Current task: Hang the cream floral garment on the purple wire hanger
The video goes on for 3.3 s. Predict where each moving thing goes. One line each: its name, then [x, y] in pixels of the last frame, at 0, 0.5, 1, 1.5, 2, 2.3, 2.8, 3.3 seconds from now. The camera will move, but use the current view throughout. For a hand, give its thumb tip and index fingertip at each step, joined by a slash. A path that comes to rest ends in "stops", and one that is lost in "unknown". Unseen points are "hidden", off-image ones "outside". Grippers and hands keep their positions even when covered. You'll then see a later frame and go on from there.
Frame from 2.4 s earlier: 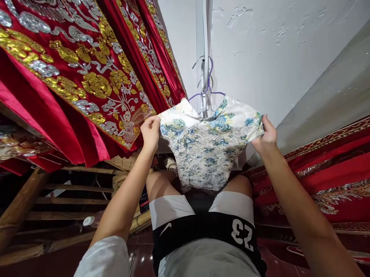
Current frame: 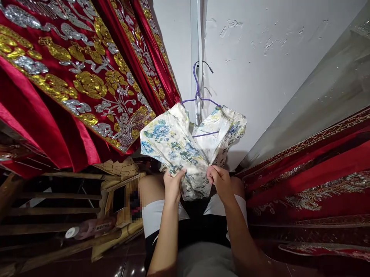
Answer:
cream floral garment: [190, 148] [203, 144] [200, 142] [195, 140] [206, 151] [206, 160] [201, 187] [200, 158]
left hand: [184, 169]/[177, 163] [201, 171]/[202, 174] [208, 160]/[211, 157] [166, 102]/[170, 107] [171, 160]/[173, 155] [177, 158]/[180, 163] [198, 163]/[205, 151] [180, 175]/[176, 179]
right hand: [207, 166]/[209, 179] [201, 165]/[200, 173] [206, 118]/[203, 125] [200, 138]/[201, 146] [208, 170]/[207, 179] [211, 176]/[213, 183] [201, 166]/[195, 170] [209, 123]/[204, 122]

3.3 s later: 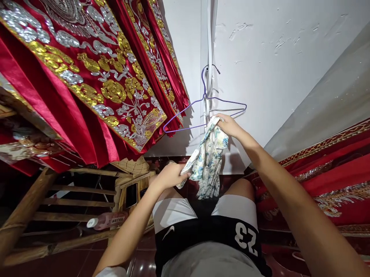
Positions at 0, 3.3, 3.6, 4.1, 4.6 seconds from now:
cream floral garment: [208, 158] [200, 140] [192, 142] [203, 145] [200, 145]
purple wire hanger: [205, 106] [230, 93] [210, 103] stops
left hand: [189, 174]/[184, 177] [173, 148]/[186, 147] [196, 163]/[193, 157] [211, 178]/[206, 169] [194, 174]/[179, 170]
right hand: [217, 123]/[213, 122] [239, 133]/[248, 113] [231, 137]/[237, 108] [208, 170]/[215, 181] [215, 171]/[222, 182]

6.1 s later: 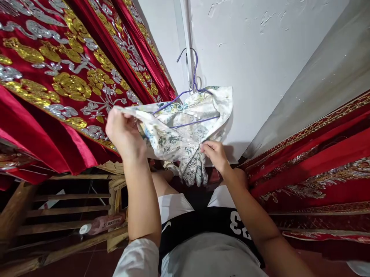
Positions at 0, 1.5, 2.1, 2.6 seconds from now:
cream floral garment: [185, 131] [202, 170] [191, 152] [188, 151]
purple wire hanger: [193, 99] [193, 99] [193, 99] [202, 101]
left hand: [117, 111]/[124, 113] [191, 184]/[189, 189] [164, 154]/[155, 161] [167, 119]/[165, 116]
right hand: [200, 145]/[202, 154] [206, 147]/[203, 150] [206, 118]/[207, 121] [210, 139]/[207, 138]

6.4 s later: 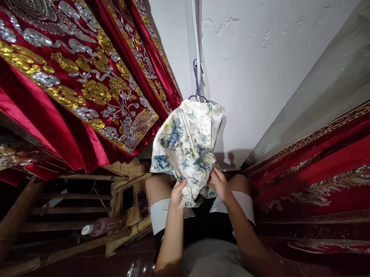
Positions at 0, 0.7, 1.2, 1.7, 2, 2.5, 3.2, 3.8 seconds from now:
cream floral garment: [188, 150] [199, 141] [200, 139] [198, 138] [197, 135] [209, 141] [205, 177] [198, 160]
left hand: [186, 179]/[190, 168] [199, 175]/[197, 172] [206, 174]/[204, 178] [196, 136]/[195, 130] [179, 110]/[181, 113] [174, 149]/[174, 146] [207, 163]/[208, 155] [177, 170]/[172, 174]
right hand: [207, 169]/[205, 176] [207, 174]/[209, 182] [202, 133]/[205, 141] [200, 115]/[202, 124] [196, 131]/[199, 139] [208, 158]/[211, 165] [206, 151]/[194, 160] [210, 129]/[204, 124]

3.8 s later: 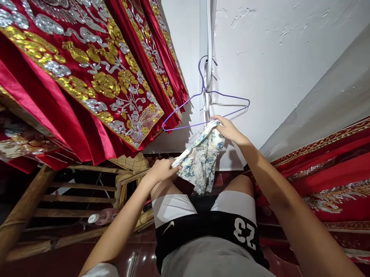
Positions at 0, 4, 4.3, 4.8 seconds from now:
cream floral garment: [202, 158] [192, 134] [193, 142] [197, 142]
purple wire hanger: [205, 102] [226, 79] [215, 95] [215, 95]
left hand: [181, 167]/[176, 171] [160, 150]/[175, 144] [200, 169]/[194, 158] [207, 176]/[201, 166]
right hand: [216, 127]/[210, 121] [240, 121]/[249, 97] [228, 138]/[229, 115] [206, 172]/[212, 178]

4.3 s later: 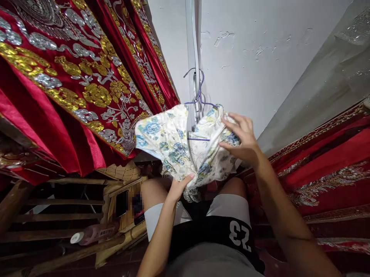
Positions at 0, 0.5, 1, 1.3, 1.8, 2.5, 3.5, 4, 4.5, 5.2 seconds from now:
cream floral garment: [185, 148] [189, 147] [189, 147] [192, 144] [207, 139] [202, 142] [207, 157] [208, 176] [208, 178] [190, 155]
purple wire hanger: [200, 102] [200, 102] [200, 102] [200, 102] [200, 102] [200, 102] [200, 102] [200, 102] [200, 102] [210, 110]
left hand: [193, 175]/[188, 163] [200, 181]/[194, 171] [192, 177]/[181, 171] [202, 181]/[199, 175] [204, 177]/[205, 177] [204, 151]/[205, 140] [179, 164]/[179, 164] [218, 176]/[224, 176] unknown
right hand: [218, 143]/[218, 122] [200, 177]/[205, 182] [208, 175]/[208, 183] [205, 177]/[205, 186] [201, 173]/[202, 182] [207, 124]/[207, 135] [215, 174]/[220, 184] unknown

